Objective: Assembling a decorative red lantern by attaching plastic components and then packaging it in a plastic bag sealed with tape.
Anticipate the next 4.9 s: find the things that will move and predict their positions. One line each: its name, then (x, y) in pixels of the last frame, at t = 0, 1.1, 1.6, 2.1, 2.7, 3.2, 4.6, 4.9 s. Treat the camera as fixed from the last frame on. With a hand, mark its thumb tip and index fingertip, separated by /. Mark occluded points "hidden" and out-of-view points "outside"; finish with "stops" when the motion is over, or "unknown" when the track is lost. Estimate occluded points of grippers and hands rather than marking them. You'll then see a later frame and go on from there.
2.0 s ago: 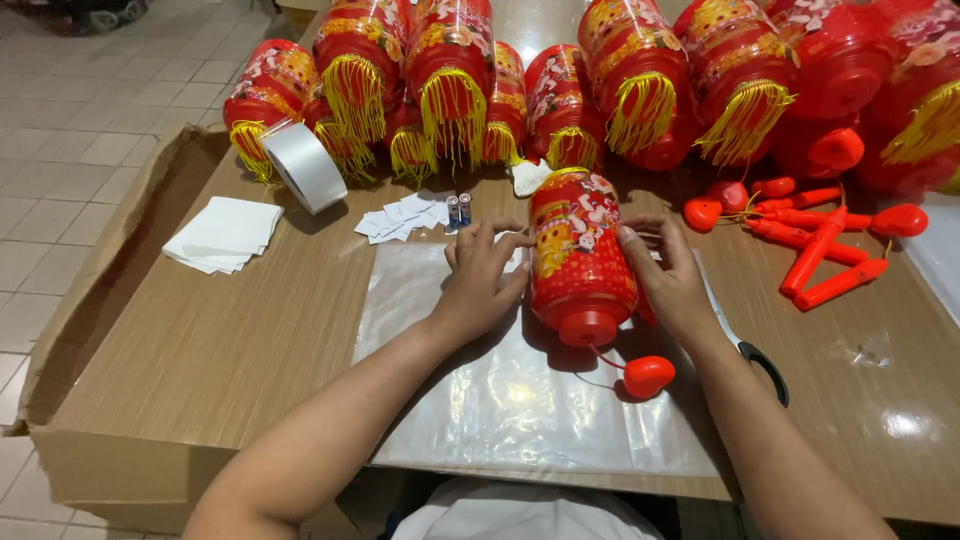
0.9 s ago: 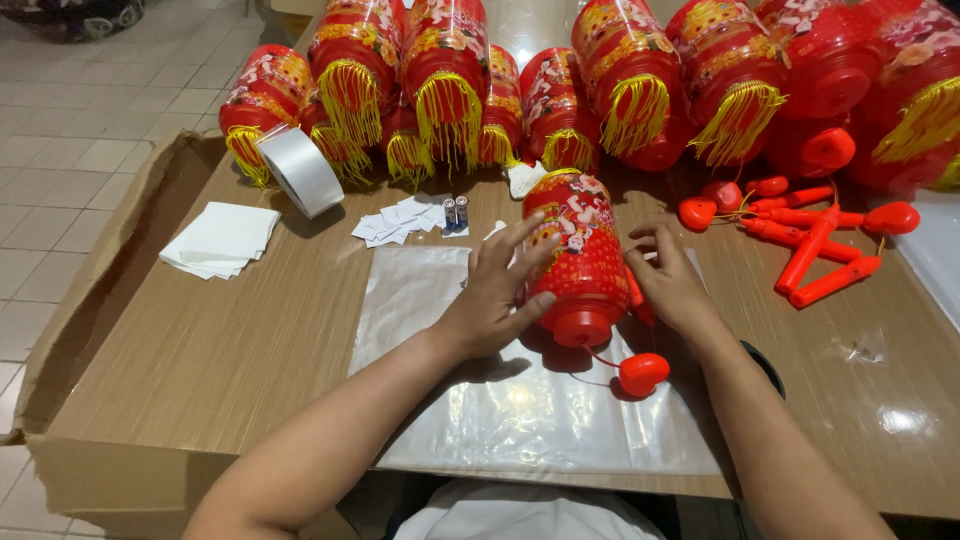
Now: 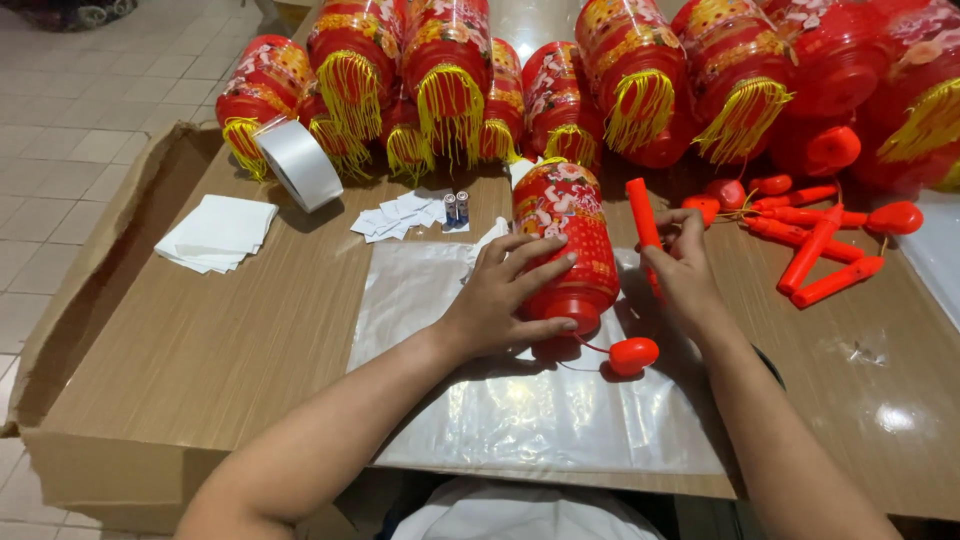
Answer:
red printed lantern: (566, 245) (551, 245) (596, 247) (657, 220) (666, 215) (684, 207) (599, 336) (597, 271)
red plastic handle tube: (645, 222) (602, 226) hidden hidden hidden hidden (605, 241) (754, 177)
red plastic handle cap: (657, 285) (611, 288) hidden hidden hidden hidden hidden (751, 251)
crumpled white tissue: (489, 240) (489, 240) (489, 240) (520, 267) (374, 122) (491, 191) (572, 188) (572, 188)
left hand: (569, 327)/(573, 259) (534, 234)/(507, 231) (556, 283)/(553, 219) (523, 292)/(525, 273) (367, 149)/(361, 126) (493, 216)/(465, 235) (541, 370)/(569, 259) (549, 314)/(543, 221)
right hand: (651, 249)/(662, 220) (600, 251)/(609, 236) (636, 242)/(611, 214) (745, 186)/(671, 166) (749, 192)/(690, 163) (770, 185)/(708, 152) (588, 277)/(598, 216) (751, 219)/(775, 190)

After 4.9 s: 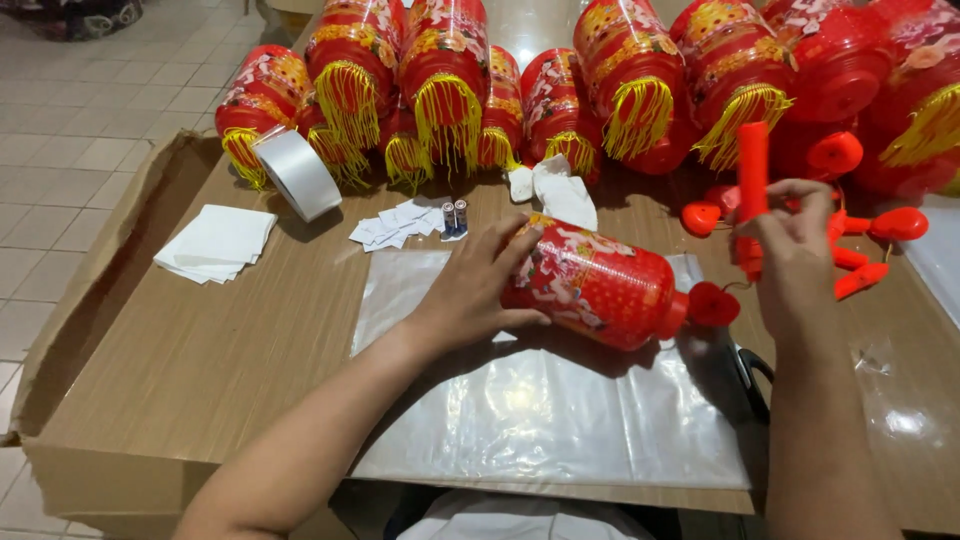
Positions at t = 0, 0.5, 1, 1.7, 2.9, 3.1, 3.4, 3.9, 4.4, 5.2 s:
red printed lantern: (591, 283) (572, 254) (536, 221) stops
red plastic handle tube: (751, 183) (825, 154) (548, 330) (544, 319) (536, 320) (551, 315) (537, 333) (531, 320) (515, 337) (526, 338)
red plastic handle cap: (750, 258) (786, 257) (623, 341) (597, 330) (585, 327) (584, 323) (588, 332) (582, 326) (578, 334) (579, 336)
left hand: (546, 322)/(540, 229) (550, 314)/(566, 276) (524, 288)/(545, 244) (530, 326)/(543, 307) (533, 338)/(540, 315) (540, 338)/(552, 308) (533, 322)/(540, 334) (538, 340)/(546, 317) (522, 321)/(517, 355) (535, 352)/(537, 348)
right hand: (750, 225)/(773, 196) (802, 211)/(811, 166) (584, 354)/(565, 328) (577, 337)/(579, 336) (558, 346)/(568, 317) (559, 338)/(570, 315) (555, 355)/(564, 324) (560, 344)/(566, 328) (549, 364)/(549, 327) (548, 366)/(553, 332)

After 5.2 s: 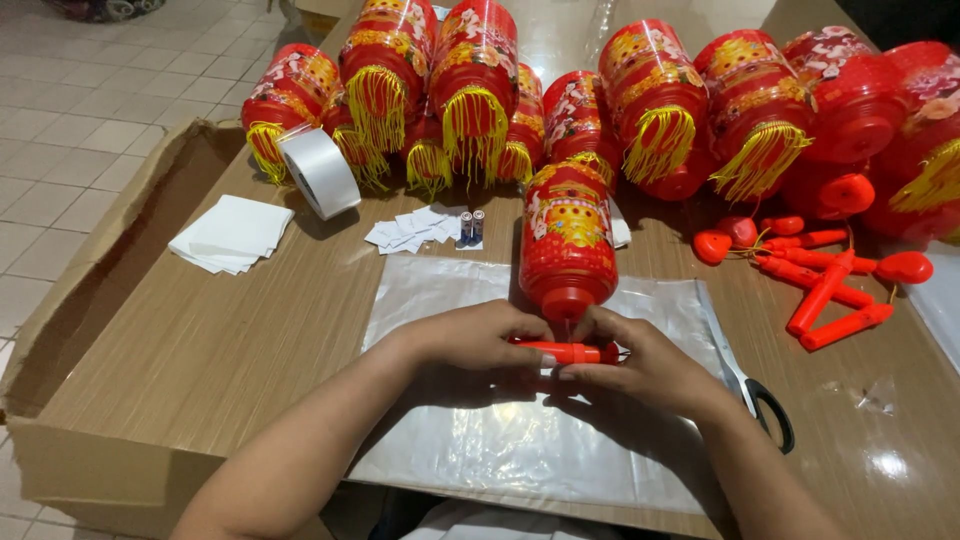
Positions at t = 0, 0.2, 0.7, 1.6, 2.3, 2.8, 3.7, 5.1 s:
red plastic handle tube: (543, 353) (536, 346) (543, 311) (557, 330) (574, 308) stops
red plastic handle cap: (597, 354) (600, 346) (579, 393) (654, 418) stops
blue AA battery: (466, 228) (466, 228) (466, 228) hidden (528, 257) (533, 269) hidden hidden
blue AA battery: (478, 226) (478, 226) (478, 226) hidden (502, 284) (509, 297) (514, 270) (558, 287)
left hand: (553, 366)/(553, 363) (542, 346)/(534, 370) (553, 310)/(560, 296) (484, 240)/(493, 206) (522, 251)/(531, 231) (532, 265)/(543, 247) (542, 283)/(540, 244) (530, 307)/(555, 292)
right hand: (563, 382)/(569, 348) (572, 373)/(579, 341) (556, 386)/(559, 345) (556, 357)/(545, 326) (566, 340)/(562, 311) (566, 344)/(563, 315) (568, 344)/(559, 312) (564, 340)/(548, 317)

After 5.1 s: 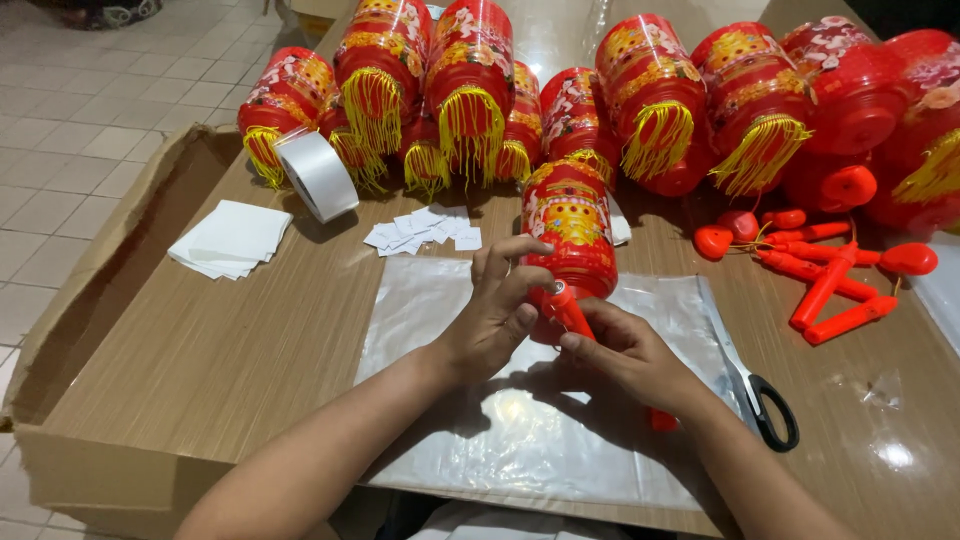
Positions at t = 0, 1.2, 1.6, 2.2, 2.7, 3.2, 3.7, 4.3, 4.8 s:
red plastic handle tube: (570, 314) (521, 284) (543, 287) (556, 330) (558, 338) (552, 346) (544, 354) (560, 341) (564, 342)
red plastic handle cap: (662, 418) (661, 411) (628, 378) (603, 334) (595, 339) (591, 346) stops
blue AA battery: (557, 288) (519, 232) (563, 274) hidden hidden hidden hidden hidden hidden
left hand: (528, 309)/(554, 293) (524, 257)/(534, 256) (552, 299)/(569, 273) (566, 345)/(577, 313) (564, 352)/(574, 327) (563, 353)/(574, 341) (566, 354)/(573, 367) (564, 357)/(574, 331) (569, 356)/(575, 327)
right hand: (564, 341)/(548, 318) (679, 396)/(642, 392) (645, 395)/(615, 369) (603, 353)/(598, 320) (591, 361)/(589, 333) (582, 367)/(577, 338) (581, 367)/(576, 338) (581, 347)/(578, 349) (581, 328)/(579, 360)

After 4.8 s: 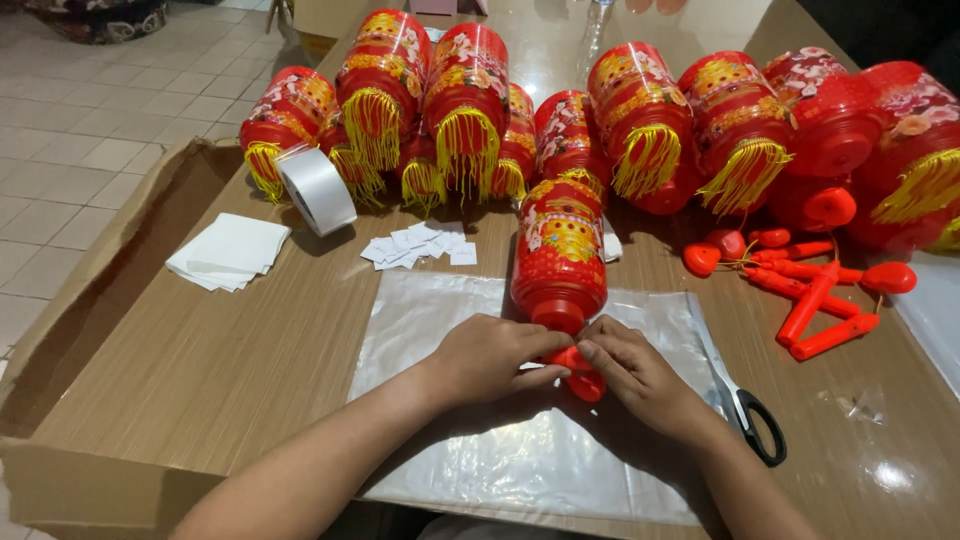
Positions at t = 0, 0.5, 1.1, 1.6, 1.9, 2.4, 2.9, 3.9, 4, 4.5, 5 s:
red plastic handle cap: (581, 359) (584, 350) (588, 347) (586, 346) (577, 353) (586, 360) (580, 360) (593, 351) (593, 350) (592, 340) (589, 341)
right hand: (575, 343)/(574, 374) (570, 352)/(569, 363) (574, 356)/(572, 348) (573, 361)/(565, 341) (571, 341)/(577, 380) (584, 337)/(580, 378) (569, 347)/(563, 382) (575, 358)/(560, 352) (575, 354)/(559, 354) (576, 348)/(560, 337) (575, 353)/(562, 332)

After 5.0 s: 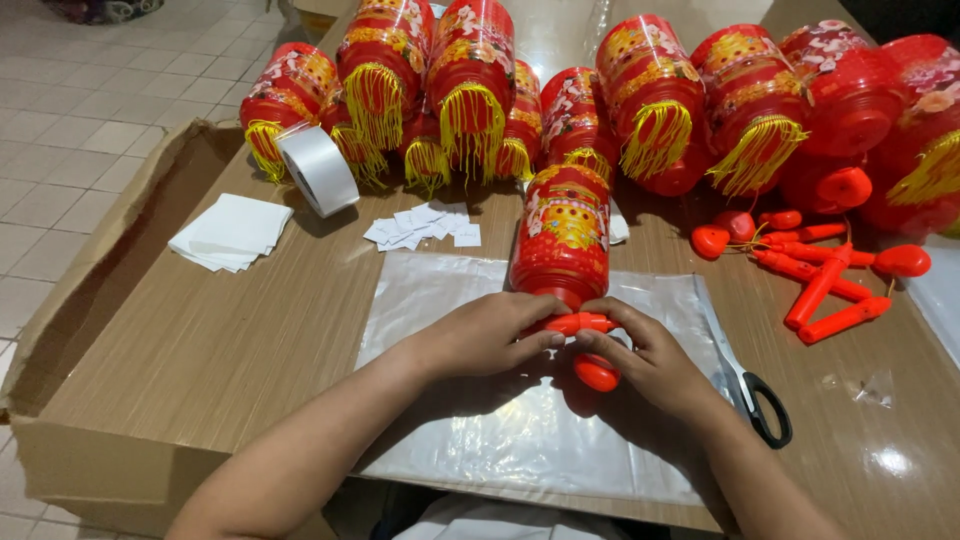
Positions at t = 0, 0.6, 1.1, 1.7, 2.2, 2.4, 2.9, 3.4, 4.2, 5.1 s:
right hand: (581, 335)/(568, 314) (580, 330)/(566, 321) (571, 345)/(559, 329) (576, 351)/(575, 314) (572, 353)/(580, 310) (574, 354)/(581, 311) (575, 357)/(581, 316) (573, 355)/(580, 317) (574, 353)/(581, 318) (585, 338)/(578, 315)

